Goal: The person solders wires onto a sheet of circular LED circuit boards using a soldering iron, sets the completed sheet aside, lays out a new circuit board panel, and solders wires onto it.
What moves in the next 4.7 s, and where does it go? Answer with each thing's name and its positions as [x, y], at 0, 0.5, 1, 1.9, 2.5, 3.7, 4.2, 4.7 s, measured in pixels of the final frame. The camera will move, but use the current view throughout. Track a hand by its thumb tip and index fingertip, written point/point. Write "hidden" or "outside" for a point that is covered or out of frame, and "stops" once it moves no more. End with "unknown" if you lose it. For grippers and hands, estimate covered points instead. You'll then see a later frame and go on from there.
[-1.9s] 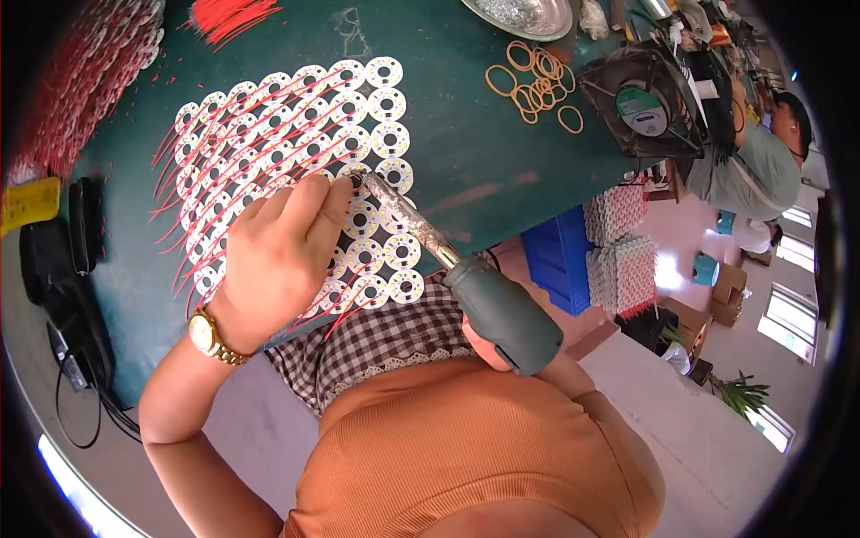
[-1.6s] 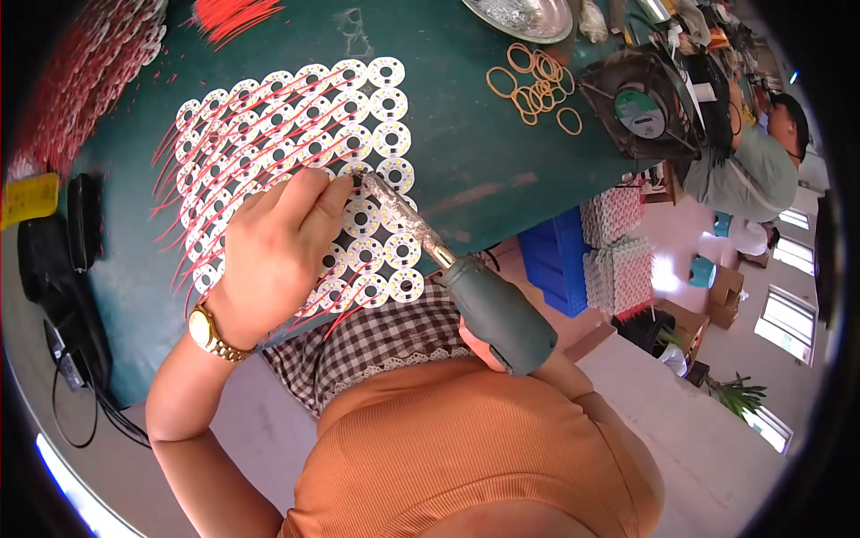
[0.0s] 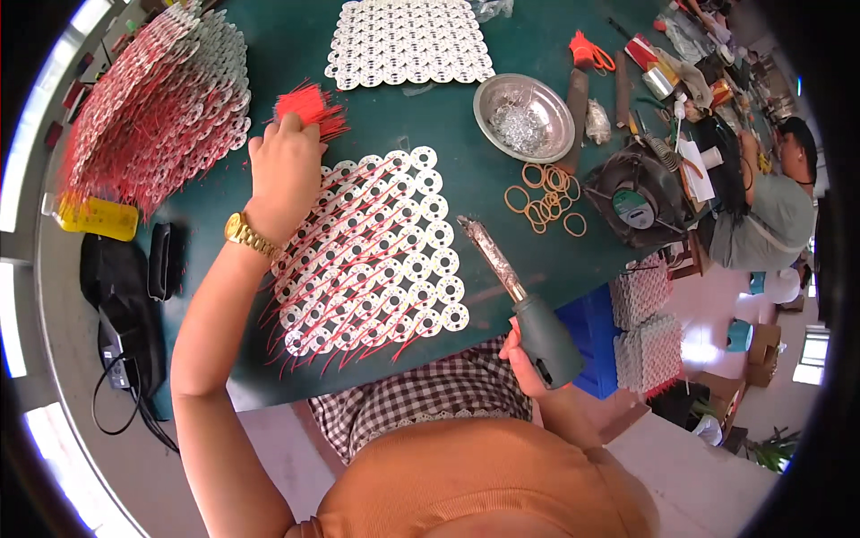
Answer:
soldering iron with dark green handle: [523, 303] [505, 302] [507, 308] [517, 325] [497, 350] [524, 345] [505, 345] [505, 353]
few short red wires: hidden [303, 110] [298, 120] [393, 268] [399, 273] [401, 263] [414, 277] [413, 276]
left hand: [317, 150]/[317, 144] [304, 134]/[308, 130] [299, 130]/[302, 123] [380, 277]/[376, 281] [379, 282]/[375, 286] [386, 273]/[378, 276] [405, 281]/[389, 286] [401, 278]/[389, 284]
right hand: [508, 347]/[512, 320] [500, 348]/[500, 321] [498, 348]/[498, 322] [503, 371]/[501, 339] [483, 400]/[488, 365] [511, 401]/[507, 353] [497, 384]/[498, 371] [491, 404]/[494, 377]

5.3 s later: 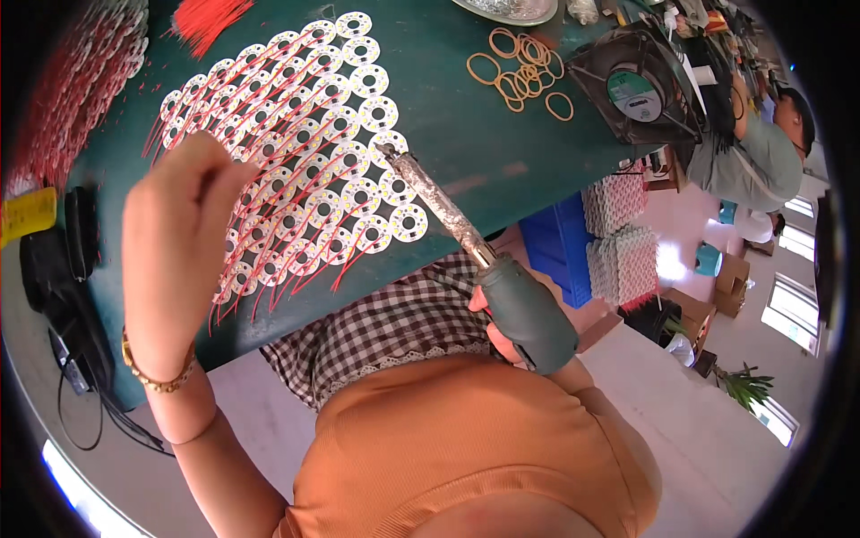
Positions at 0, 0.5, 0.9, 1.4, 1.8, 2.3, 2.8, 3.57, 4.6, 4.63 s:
soldering iron with dark green handle: [492, 266] [484, 276] [481, 279] [480, 278] [522, 270] [506, 278] [503, 275] [490, 280] [479, 277] [479, 277]
left hand: [242, 176]/[227, 186] [328, 211]/[314, 220] [328, 211]/[316, 222] [330, 211]/[318, 219] [329, 204]/[322, 213] [324, 196]/[314, 198] [368, 201]/[355, 211] unknown
right hand: [472, 285]/[477, 292] [471, 293]/[467, 297] [468, 308]/[473, 296] [466, 326]/[474, 294] [498, 336]/[490, 284] [493, 331]/[488, 307] [490, 321]/[487, 305] [477, 329]/[483, 302] [466, 314]/[464, 297] [463, 309]/[460, 295]

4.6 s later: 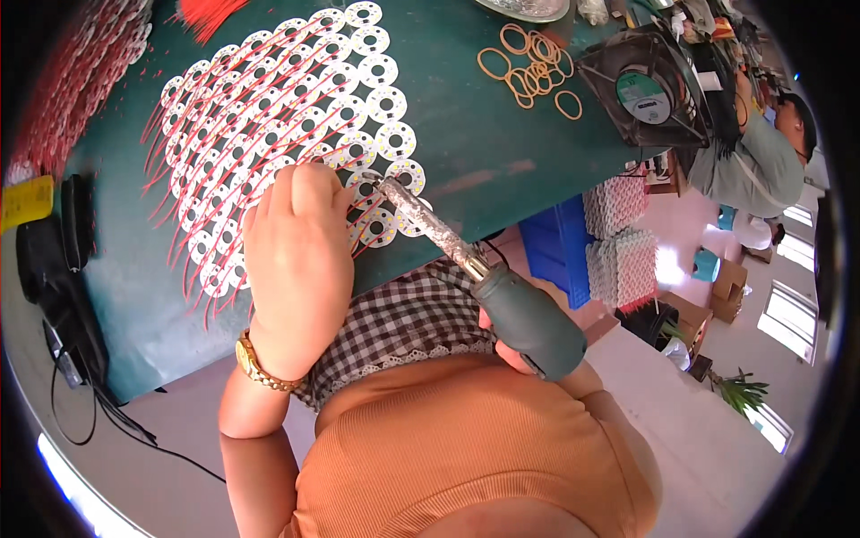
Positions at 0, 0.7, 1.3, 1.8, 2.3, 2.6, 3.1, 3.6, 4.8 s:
soldering iron with dark green handle: [486, 277] [478, 273] [482, 274] [488, 274] [491, 278] [487, 275] [488, 275] [526, 265] [499, 265]
left hand: [335, 190]/[325, 190] [339, 195]/[336, 198] stops
right hand: [470, 310]/[466, 295] [479, 316]/[463, 293] [462, 316]/[457, 293] [483, 315]/[463, 271] [484, 342]/[475, 306] [478, 339]/[472, 310] [490, 301]/[482, 310] [500, 345]/[493, 282] [510, 340]/[477, 280]

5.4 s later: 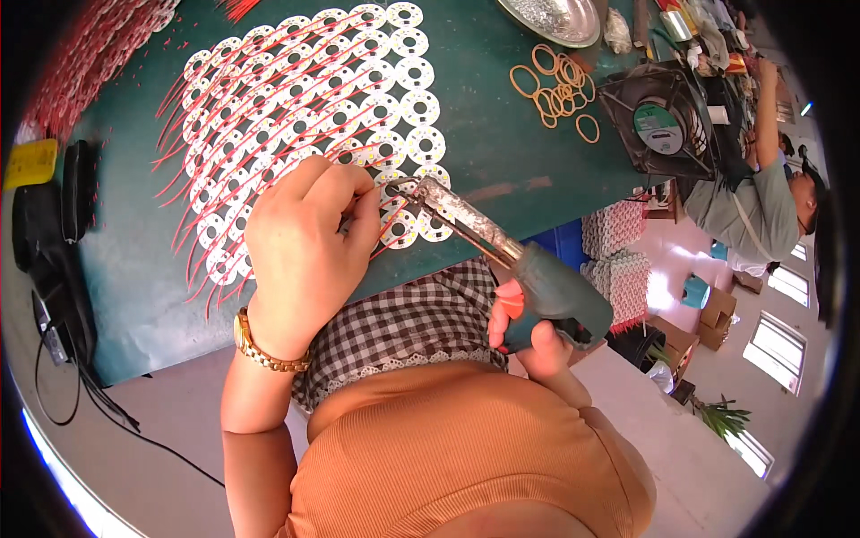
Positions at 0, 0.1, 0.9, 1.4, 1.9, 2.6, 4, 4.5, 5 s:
soldering iron with dark green handle: [521, 258] [529, 256] [525, 245] [515, 241] [502, 238] [525, 231] [502, 300] [546, 289] [524, 312]
small bunch of red wires: hidden hidden hidden outside [355, 192] [382, 208] [396, 191] [400, 189] [388, 238]
left hand: [365, 194]/[359, 197] [364, 194]/[358, 196] [251, 39]/[244, 41] outside [329, 213]/[328, 197] [359, 222]/[352, 225] [382, 209]/[383, 211] [384, 211]/[384, 210] [368, 252]/[368, 257]
right hand: [551, 330]/[497, 287] [556, 335]/[500, 283] [518, 325]/[506, 271] [508, 314]/[501, 264] [509, 312]/[496, 250] [527, 317]/[501, 245] [497, 332]/[500, 314] [526, 351]/[514, 303] [511, 361]/[508, 337]

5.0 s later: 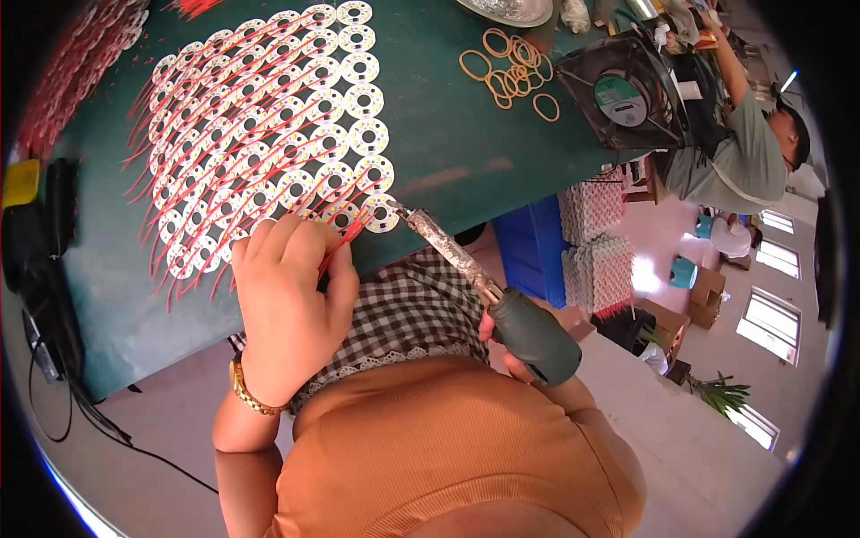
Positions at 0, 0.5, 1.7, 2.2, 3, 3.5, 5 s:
small bunch of red wires: [349, 233] [350, 226] [355, 246] [370, 233] [371, 234] [369, 234] [393, 251]
left hand: [331, 249]/[331, 252] [332, 245]/[335, 246] [340, 265]/[335, 264] [354, 250]/[344, 254] [354, 251]/[343, 260] [353, 249]/[342, 261] [366, 261]/[361, 253]
right hand: [489, 350]/[484, 326] [468, 347]/[478, 311] [486, 317]/[483, 327] [472, 349]/[479, 313] [480, 349]/[487, 325] [486, 343]/[494, 323] [468, 362]/[466, 324]

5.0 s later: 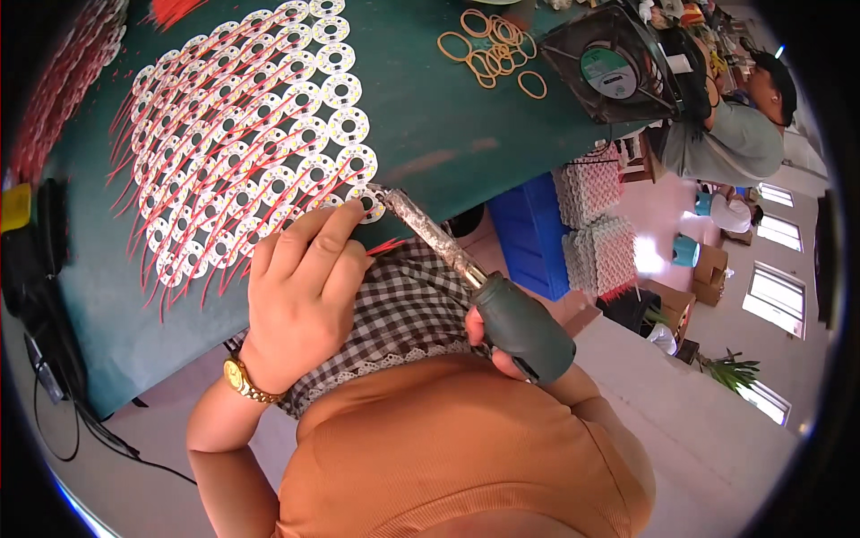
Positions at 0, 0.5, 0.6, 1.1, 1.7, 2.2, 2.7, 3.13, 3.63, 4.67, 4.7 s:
soldering iron with dark green handle: [482, 284] [475, 293] [478, 293] [476, 295] [481, 298] [485, 294] [488, 296] [495, 301] [482, 296] [529, 271] [519, 270]
small bunch of red wires: [382, 247] [381, 247] [381, 248] [382, 247] [384, 246] [386, 247] [388, 247] [387, 248] [386, 247] [347, 181] [350, 183]
left hand: [355, 259]/[349, 251] [353, 260]/[350, 251] [353, 260]/[350, 251] [354, 260]/[350, 252] [350, 263]/[351, 251] [352, 261]/[351, 253] [353, 261]/[351, 252] [354, 261]/[351, 252] [354, 258]/[349, 251] [334, 214]/[324, 203] [335, 216]/[324, 204]
right hand: [471, 358]/[466, 318] [464, 360]/[461, 327] [464, 360]/[463, 329] [460, 345]/[461, 328] [464, 322]/[464, 329] [470, 346]/[469, 330] [470, 319]/[469, 329] [470, 315]/[475, 323] [461, 331]/[459, 317] [475, 295]/[472, 265] [470, 279]/[468, 263]

